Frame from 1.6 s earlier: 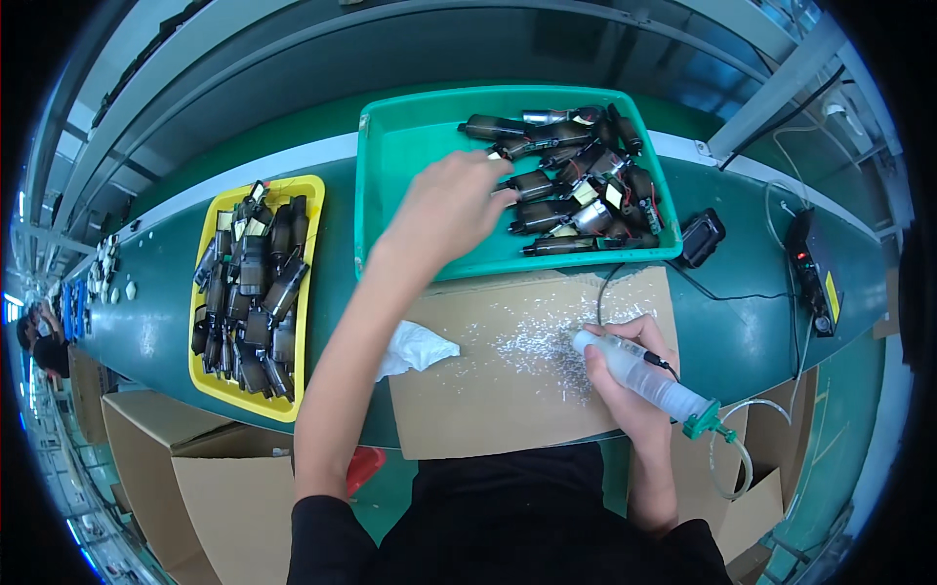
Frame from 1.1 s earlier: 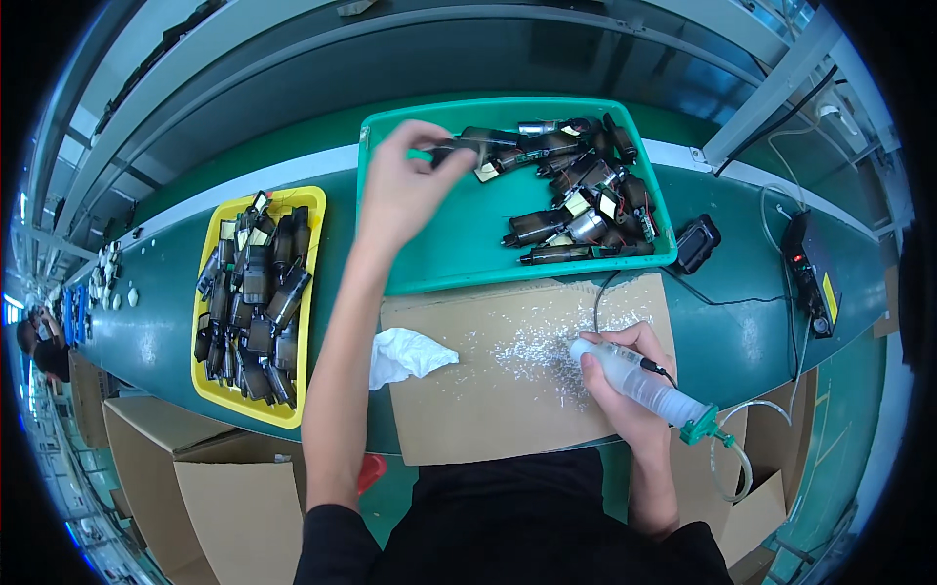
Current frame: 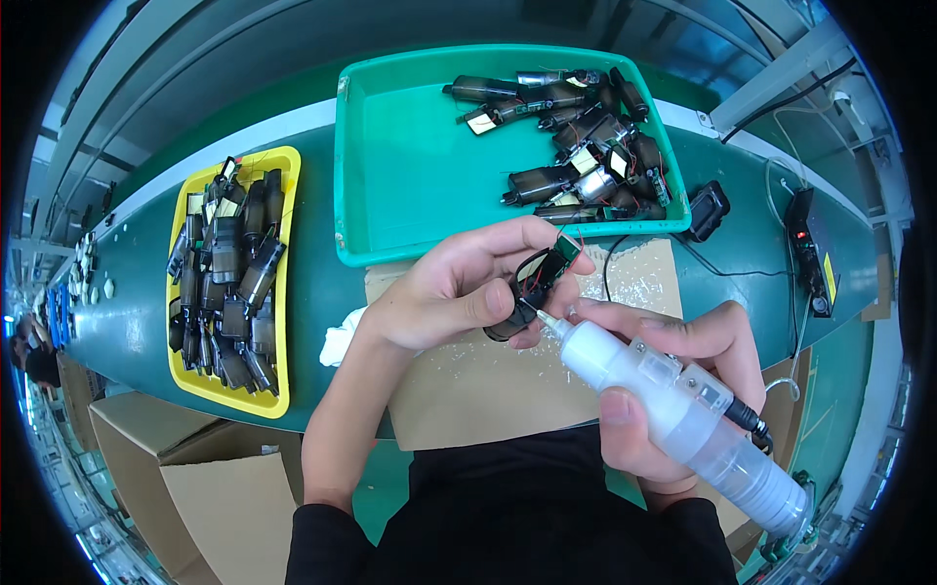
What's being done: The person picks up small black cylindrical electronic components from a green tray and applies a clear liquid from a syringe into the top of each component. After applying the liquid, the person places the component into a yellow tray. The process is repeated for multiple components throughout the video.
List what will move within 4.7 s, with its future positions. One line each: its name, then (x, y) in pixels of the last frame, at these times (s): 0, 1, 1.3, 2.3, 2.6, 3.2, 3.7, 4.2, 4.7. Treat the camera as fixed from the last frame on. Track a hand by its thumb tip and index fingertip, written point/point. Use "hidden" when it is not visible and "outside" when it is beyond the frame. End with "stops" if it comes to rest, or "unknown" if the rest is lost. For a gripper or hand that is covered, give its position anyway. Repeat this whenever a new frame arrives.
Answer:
translucent dispensing syringe: (681, 424) (673, 436) (675, 437) (677, 445) (678, 444) (680, 384) (656, 360) (655, 362) (718, 390)
black electronic component: (527, 292) (536, 298) (536, 300) (538, 306) (535, 306) (444, 258) (314, 246) (231, 240) (231, 240)
black electronic component: (540, 183) (540, 183) (540, 183) (540, 183) (540, 183) (540, 183) (540, 183) (506, 165) (500, 233)
left hand: (498, 298)/(571, 256) (514, 328)/(561, 267) (510, 331)/(562, 269) (512, 344)/(567, 276) (512, 340)/(564, 275) (465, 283)/(484, 221) (319, 230)/(316, 192) (500, 186)/(500, 136) (448, 166)/(552, 172)
right hand: (585, 393)/(654, 334) (578, 419)/(650, 354) (582, 417)/(650, 352) (586, 425)/(653, 358) (586, 417)/(649, 358) (624, 349)/(658, 314) (599, 334)/(617, 318) (598, 334)/(617, 318) (661, 356)/(699, 309)

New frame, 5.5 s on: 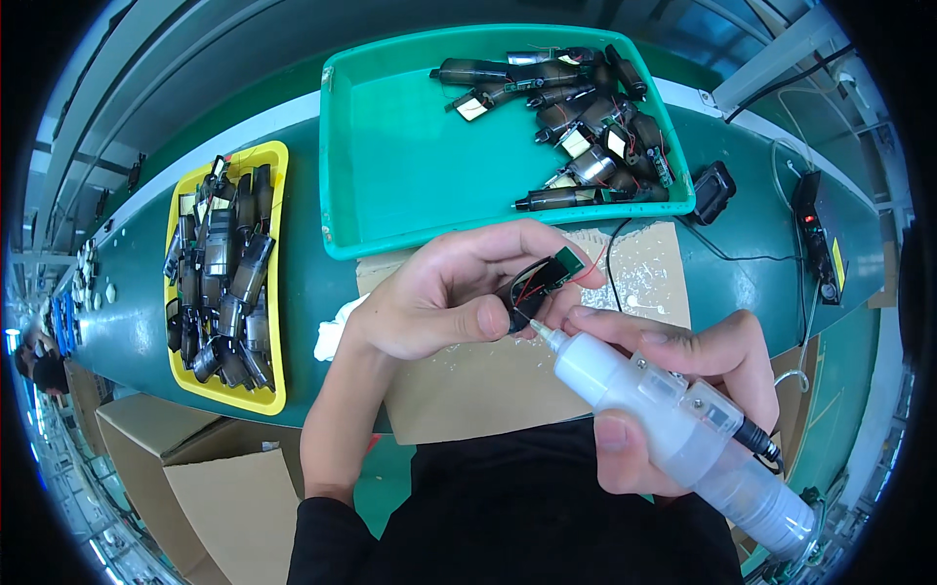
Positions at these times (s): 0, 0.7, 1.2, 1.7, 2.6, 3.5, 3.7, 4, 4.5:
translucent dispensing syringe: (681, 439) (668, 449) (670, 456) (669, 458) (670, 458) (659, 356) stops
black electronic component: (534, 288) (523, 304) (521, 311) (516, 315) (512, 318) (245, 308) (218, 306) stops
black electronic component: (490, 98) (490, 98) (490, 98) (490, 98) (490, 98) (490, 98) (490, 98) (459, 94) (376, 89)
left hand: (488, 328)/(562, 259) (508, 354)/(563, 280) (488, 382)/(574, 287) (486, 370)/(569, 296) (479, 383)/(568, 301) (227, 240)/(209, 207) (449, 136)/(440, 103) (505, 109)/(491, 78) (369, 90)/(394, 75)
right hand: (585, 422)/(665, 345) (568, 438)/(650, 355) (568, 441)/(650, 361) (565, 449)/(648, 369) (573, 452)/(654, 374) (598, 325)/(620, 312) (596, 330)/(618, 317) stops

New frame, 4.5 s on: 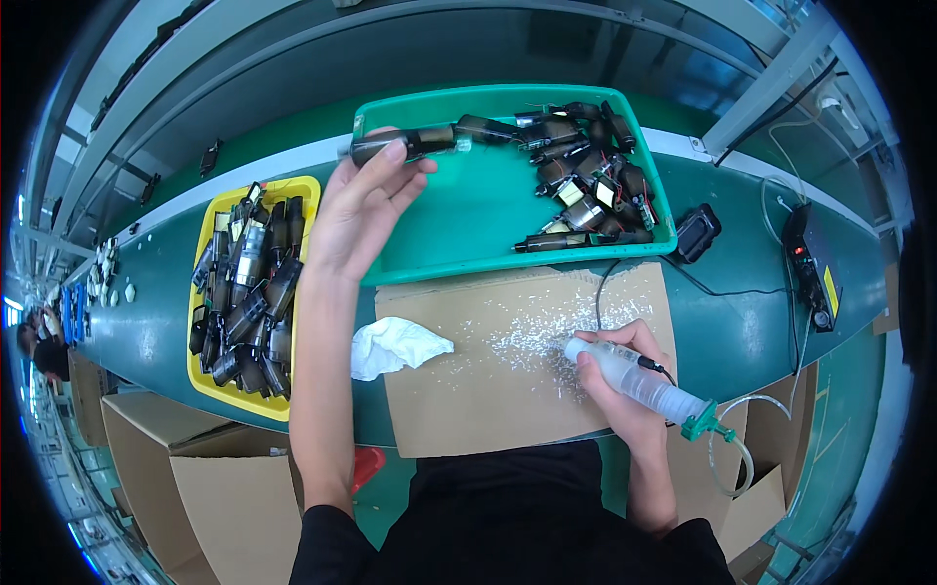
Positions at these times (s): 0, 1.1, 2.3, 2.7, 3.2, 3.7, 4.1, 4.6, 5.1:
translucent dispensing syringe: (640, 382) (652, 420) (641, 433) (643, 435) (642, 439) (639, 432) (637, 380) (636, 385) (659, 387)
black electronic component: (403, 143) (530, 304) (525, 319) (522, 323) (519, 326) (517, 323) (275, 284) (229, 298) (229, 298)
black electronic component: (489, 129) (489, 129) (489, 129) (489, 129) (489, 129) (489, 129) (489, 129) (489, 129) (452, 162)
left hand: (398, 145)/(417, 131) (506, 318)/(564, 280) (514, 353)/(557, 299) (509, 363)/(559, 307) (503, 369)/(560, 316) (505, 366)/(567, 307) (300, 289)/(291, 241) (428, 165)/(437, 133) (471, 158)/(479, 133)
right hand: (581, 358)/(603, 345) (567, 411)/(635, 350) (560, 418)/(621, 356) (558, 428)/(624, 360) (558, 434)/(624, 363) (570, 432)/(638, 366) (576, 355)/(599, 339) (580, 357)/(600, 344) (599, 357)/(622, 339)

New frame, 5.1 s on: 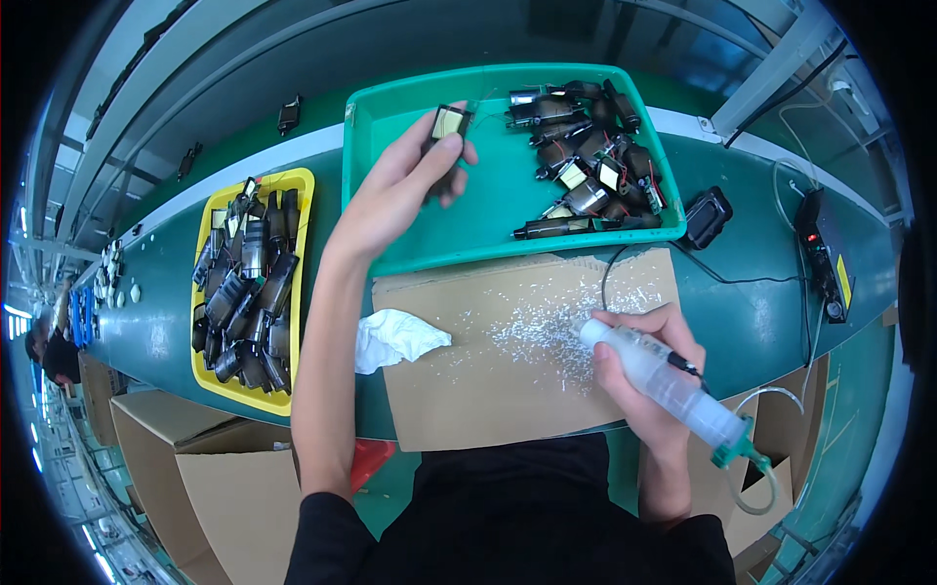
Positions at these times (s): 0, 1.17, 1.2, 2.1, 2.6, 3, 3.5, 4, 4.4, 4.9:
translucent dispensing syringe: (666, 383) (651, 440) (651, 441) (641, 450) (643, 458) (644, 458) (672, 456) (643, 368) (643, 371) (640, 376)
black electronic component: (444, 146) (539, 308) (541, 308) (530, 322) (524, 328) (520, 329) (516, 286) (214, 280) stops
black electronic component: hidden hidden hidden hidden hidden hidden hidden (395, 77) (395, 77) (415, 22)
left hand: (462, 142)/(471, 115) (514, 331)/(561, 271) (513, 333)/(561, 272) (504, 356)/(560, 290) (500, 364)/(562, 295) (496, 366)/(562, 297) (507, 319)/(553, 257) (215, 279)/(204, 249) (363, 85)/(360, 66) (441, 33)/(437, 28)
right hand: (602, 350)/(627, 331) (566, 420)/(637, 355) (565, 422)/(637, 356) (555, 447)/(629, 361) (560, 458)/(630, 373) (564, 460)/(627, 377) (629, 447)/(694, 371) (590, 346)/(610, 328) (585, 350)/(608, 332) (582, 350)/(604, 333)

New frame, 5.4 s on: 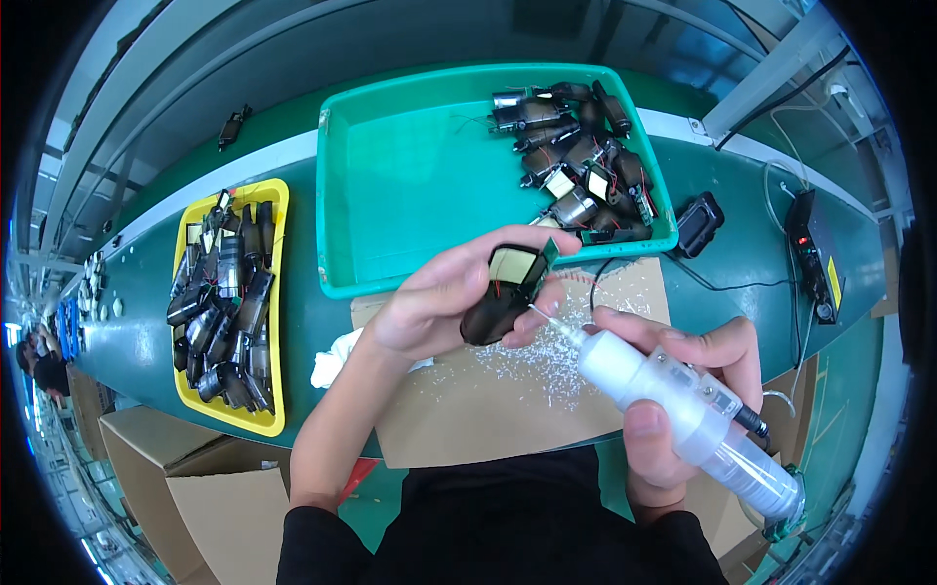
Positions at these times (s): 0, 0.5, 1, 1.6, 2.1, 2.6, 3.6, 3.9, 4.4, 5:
translucent dispensing syringe: (685, 417) (652, 456) (643, 464) (638, 465) (636, 465) (637, 468) (652, 481) (633, 393) (634, 392) (643, 412)
black electronic component: (502, 294) (506, 344) (500, 355) (494, 354) (499, 354) (497, 357) (499, 326) (285, 279) (231, 268) (191, 260)
black electronic component: hidden hidden hidden hidden hidden hidden (297, 103) (297, 103) (297, 103) (314, 63)
left hand: (476, 263)/(563, 241) (480, 389)/(558, 321) (474, 413)/(554, 348) (468, 413)/(551, 349) (475, 410)/(552, 345) (464, 409)/(552, 346) (483, 371)/(558, 298) (308, 288)/(303, 218) (241, 175)/(237, 149) (330, 75)/(331, 70)
right hand: (634, 416)/(681, 342) (566, 461)/(640, 383) (555, 463)/(627, 394) (550, 468)/(626, 394) (550, 469)/(629, 393) (552, 475)/(630, 401) (618, 481)/(669, 404) (583, 367)/(603, 349) (574, 370)/(597, 352) (583, 386)/(605, 368)

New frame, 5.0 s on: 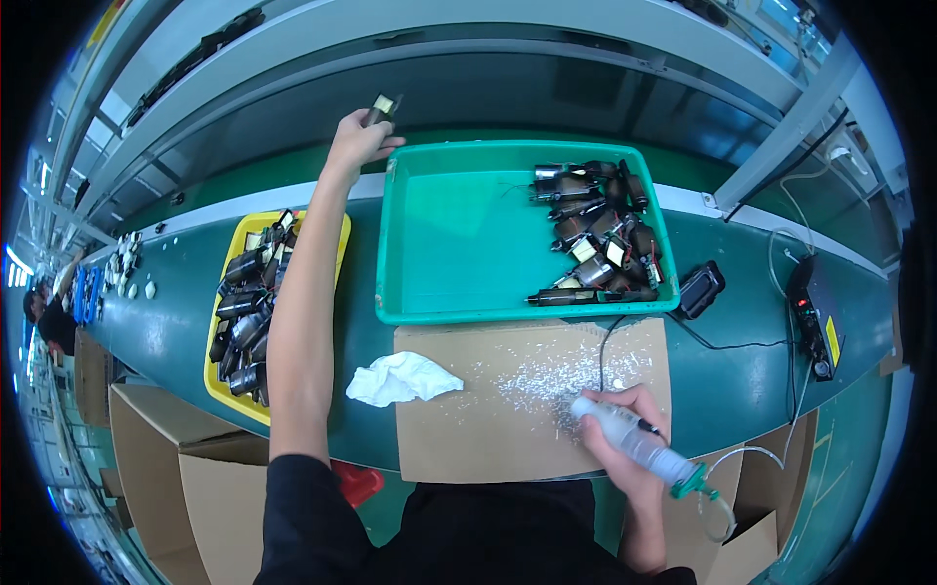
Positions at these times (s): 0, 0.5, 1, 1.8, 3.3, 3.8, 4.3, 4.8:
translucent dispensing syringe: (637, 443) (673, 447) (641, 455) (635, 467) (638, 476) (640, 475) (654, 437) (629, 429)
black electronic component: (381, 114) (531, 320) (537, 373) (533, 383) (527, 393) (529, 394) (442, 329) (253, 278)
left hand: (391, 126)/(391, 121) (506, 295)/(570, 294) (515, 403)/(569, 357) (513, 421)/(558, 371) (507, 441)/(561, 386) (508, 439)/(565, 389) (459, 352)/(479, 298) (263, 271)/(260, 243)
right hand: (587, 419)/(606, 404) (632, 439)/(674, 390) (583, 460)/(642, 405) (568, 478)/(629, 415) (569, 488)/(623, 429) (575, 487)/(635, 426) (609, 413)/(638, 388) (581, 407)/(599, 393)

